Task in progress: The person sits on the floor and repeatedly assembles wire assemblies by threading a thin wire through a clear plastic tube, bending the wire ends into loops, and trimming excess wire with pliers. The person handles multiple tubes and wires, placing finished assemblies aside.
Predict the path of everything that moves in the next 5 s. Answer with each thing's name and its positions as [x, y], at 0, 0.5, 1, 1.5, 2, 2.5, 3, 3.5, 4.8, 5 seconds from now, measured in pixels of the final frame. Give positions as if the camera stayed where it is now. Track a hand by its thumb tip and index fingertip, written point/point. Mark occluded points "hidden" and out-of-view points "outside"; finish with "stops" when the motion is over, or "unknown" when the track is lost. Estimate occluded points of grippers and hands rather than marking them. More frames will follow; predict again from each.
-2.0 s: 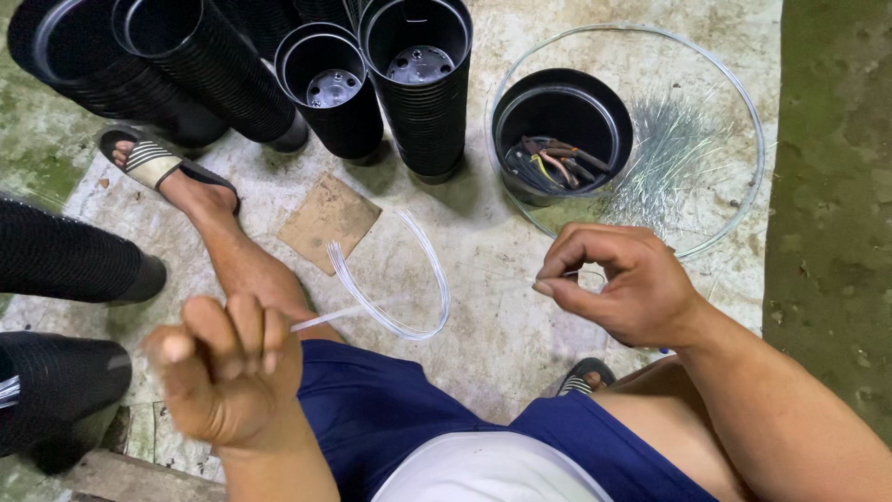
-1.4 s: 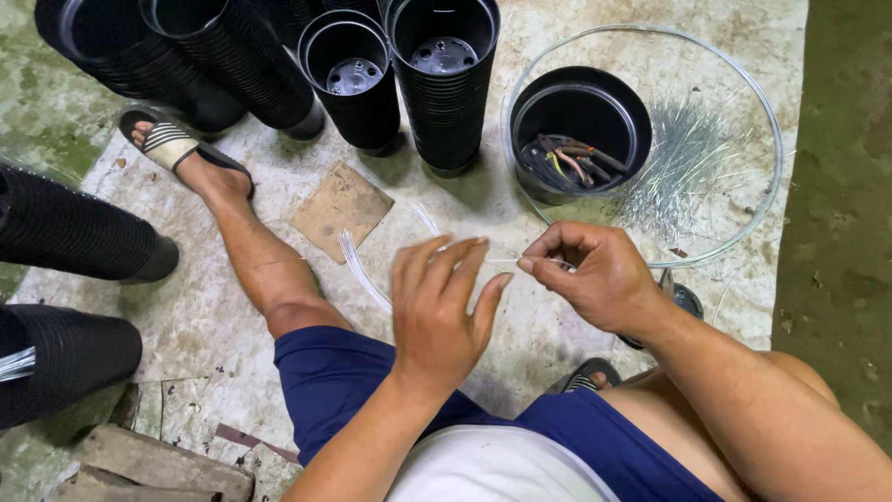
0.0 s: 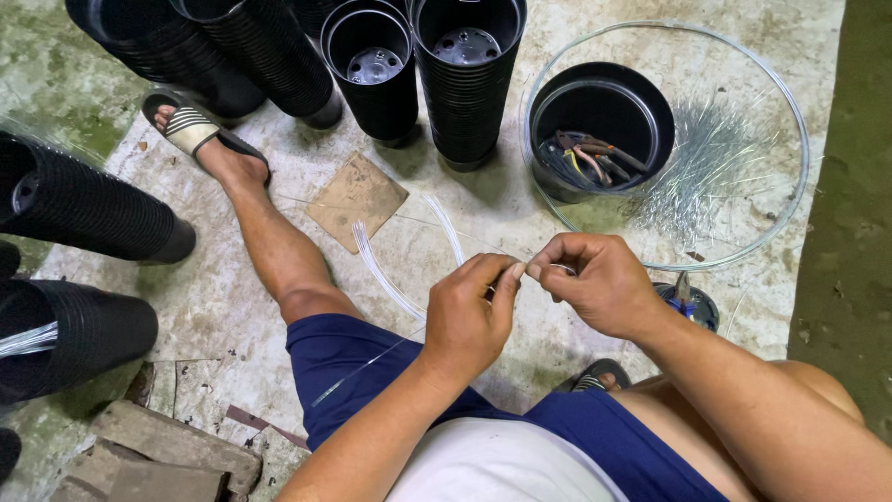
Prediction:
thin silver wire strands twisted into a hooked hanger: [474, 244] [487, 234] [518, 297] [520, 300] [528, 291] [519, 296] [516, 298] [506, 276] [532, 249] [542, 251]
left hand: [518, 271]/[515, 268] [517, 281]/[515, 303] [513, 298]/[503, 305] [514, 302]/[510, 320] [519, 300]/[514, 306] [518, 308]/[513, 306] [516, 304]/[515, 327] [497, 267]/[505, 277] [529, 258]/[531, 243] [531, 263]/[539, 247]
right hand: [533, 272]/[534, 276] [530, 300]/[535, 293] [529, 297]/[528, 306] [528, 315]/[529, 301] [553, 306]/[540, 288] [528, 304]/[526, 306] [524, 320]/[524, 308] [529, 280]/[526, 273] [544, 242]/[544, 251] [558, 233]/[564, 254]

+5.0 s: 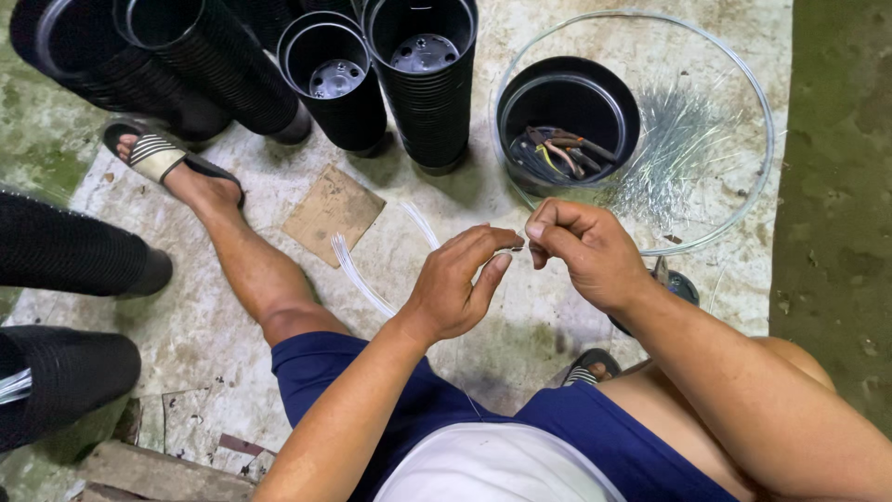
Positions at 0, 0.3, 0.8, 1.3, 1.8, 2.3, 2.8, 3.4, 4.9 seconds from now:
thin silver wire strands twisted into a hooked hanger: [517, 247] [530, 252] [550, 255] [579, 231] [517, 233] [519, 238] [511, 238] [457, 205] [489, 238]
left hand: [506, 260]/[513, 243] [524, 263]/[532, 272] [532, 276]/[541, 275] [452, 311]/[453, 307] [508, 247]/[516, 230] [505, 253]/[512, 247] [499, 252]/[507, 245] [455, 224]/[457, 214] [477, 253]/[478, 243]
right hand: [532, 227]/[540, 247] [543, 235]/[548, 254] [590, 209]/[585, 226] [739, 102]/[727, 123] [529, 212]/[530, 226] [568, 195]/[571, 178] [575, 163]/[577, 160] [532, 199]/[529, 187] [538, 207]/[520, 219]

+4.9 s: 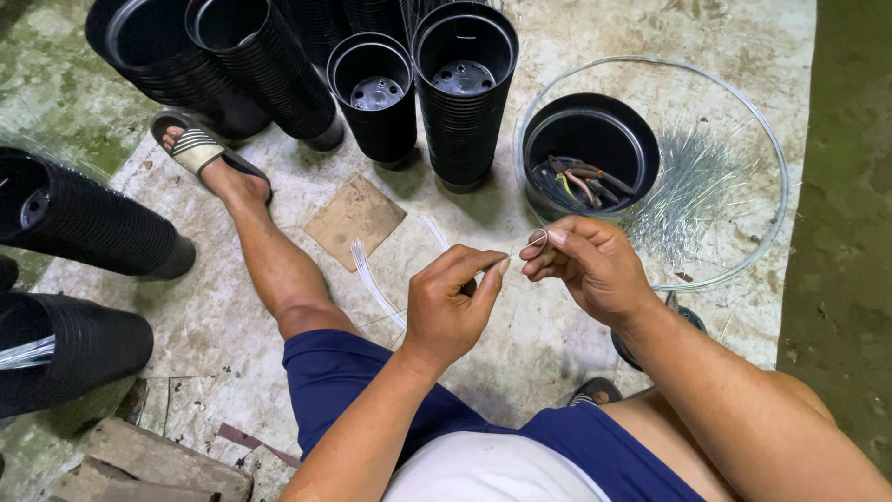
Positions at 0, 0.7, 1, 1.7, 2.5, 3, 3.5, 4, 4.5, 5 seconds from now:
thin silver wire strands twisted into a hooked hanger: [511, 255] [511, 265] [512, 268] [516, 266] [523, 284] [536, 312] [511, 270] [513, 275] [525, 317] [509, 286]
left hand: [501, 268]/[503, 259] [501, 278]/[504, 265] [503, 279]/[504, 269] [506, 274]/[509, 272] [516, 296]/[514, 288] [520, 326]/[527, 319] [501, 275]/[501, 269] [505, 281]/[505, 270] [512, 330]/[518, 323] [502, 295]/[504, 286]
right hand: [559, 232]/[541, 241] [535, 256]/[529, 257] [533, 261]/[529, 262] [531, 280]/[533, 268] [535, 284]/[530, 270] [542, 300]/[538, 303] [525, 280]/[523, 276] [522, 287]/[527, 282] [536, 310]/[531, 311] [524, 295]/[520, 296]

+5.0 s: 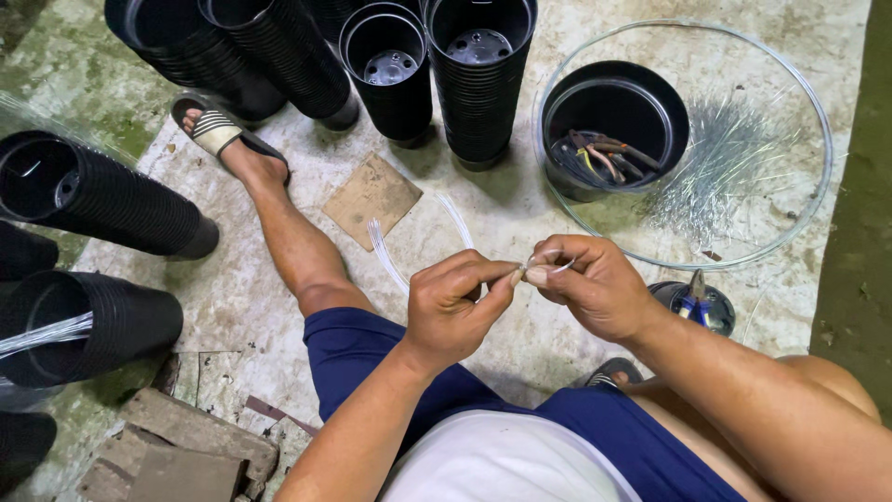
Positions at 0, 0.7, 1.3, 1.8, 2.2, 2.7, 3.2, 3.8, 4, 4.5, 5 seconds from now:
thin silver wire strands twisted into a hooked hanger: [523, 268] [509, 258] [508, 265] [525, 292] [534, 305] [537, 310] [525, 300] stops
left hand: [514, 277]/[516, 267] [499, 263]/[502, 247] [498, 275]/[500, 262] [516, 301]/[517, 296] [524, 315]/[525, 310] [521, 321]/[523, 312] [515, 310]/[513, 301] stops
right hand: [538, 277]/[534, 279] [527, 274]/[520, 274] [536, 284]/[539, 260] [542, 307]/[534, 287] [541, 303]/[546, 309] [536, 300]/[541, 319] [548, 291]/[540, 286] [529, 307]/[532, 289] [533, 313]/[534, 294] [540, 314]/[530, 299] [530, 309]/[531, 290]

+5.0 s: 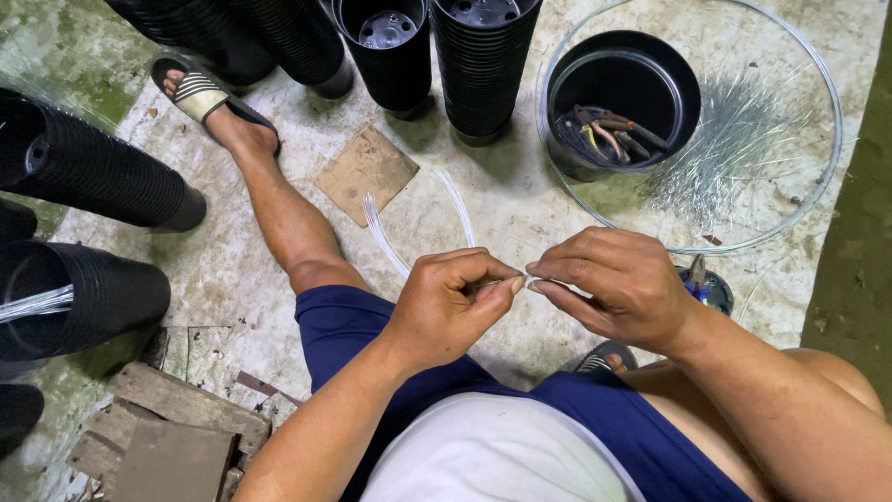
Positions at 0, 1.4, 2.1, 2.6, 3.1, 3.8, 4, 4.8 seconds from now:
thin silver wire strands twisted into a hooked hanger: [527, 278] [529, 295] [466, 257] [457, 260] [478, 240] [480, 204] [475, 204] [593, 189]
pliers with blue and cream handles: [695, 280] [695, 280] [695, 280] [695, 280] [683, 296] [684, 263] [600, 231] [586, 239]
left hand: [514, 288]/[515, 284] [522, 306]/[522, 298] [489, 273]/[513, 280] [475, 273]/[492, 271] [485, 291]/[499, 291] [479, 302]/[482, 283] [476, 293]/[478, 279] [508, 292]/[506, 285]
right hand: [535, 290]/[537, 271] [540, 300]/[545, 292] [503, 279]/[509, 271] [503, 295]/[505, 273] [661, 291]/[690, 291] [677, 275]/[698, 276] [600, 260]/[607, 249] [539, 254]/[544, 246]

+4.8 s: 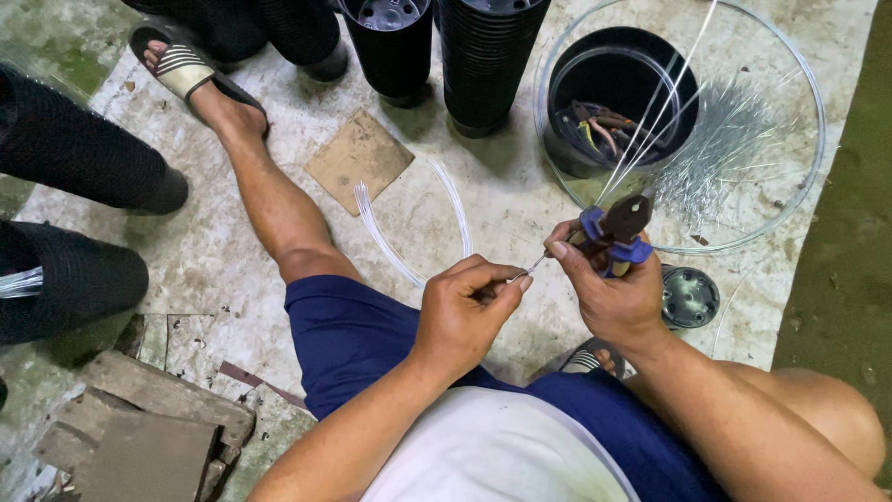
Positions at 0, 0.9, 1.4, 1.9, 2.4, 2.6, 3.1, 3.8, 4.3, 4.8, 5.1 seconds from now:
thin silver wire strands twisted into a hooked hanger: [613, 184] [548, 176] [551, 179] [557, 184] [548, 188] [547, 187] [545, 189] [540, 186] [541, 184] [534, 176] [534, 185]
pliers with blue and cream handles: [613, 234] [529, 293] [527, 294] [528, 298] [521, 300] [522, 301] [524, 303] [524, 301] [528, 301] [536, 285] [540, 251]
left hand: [523, 286]/[521, 278] [468, 275]/[464, 260] [468, 276]/[465, 257] [471, 277]/[475, 280] [473, 281]/[478, 282] [473, 279]/[481, 280] [470, 279]/[483, 284] [466, 275]/[482, 285] [469, 278]/[488, 288] [472, 285]/[498, 286] [481, 287]/[503, 281]
right hand: [555, 248]/[559, 240] [526, 311]/[529, 289] [527, 312]/[533, 300] [524, 316]/[528, 307] [518, 322]/[516, 301] [520, 324]/[520, 306] [517, 321]/[520, 308] [515, 322]/[519, 312] [516, 317]/[515, 304] [527, 306]/[516, 295] [535, 278]/[530, 265]

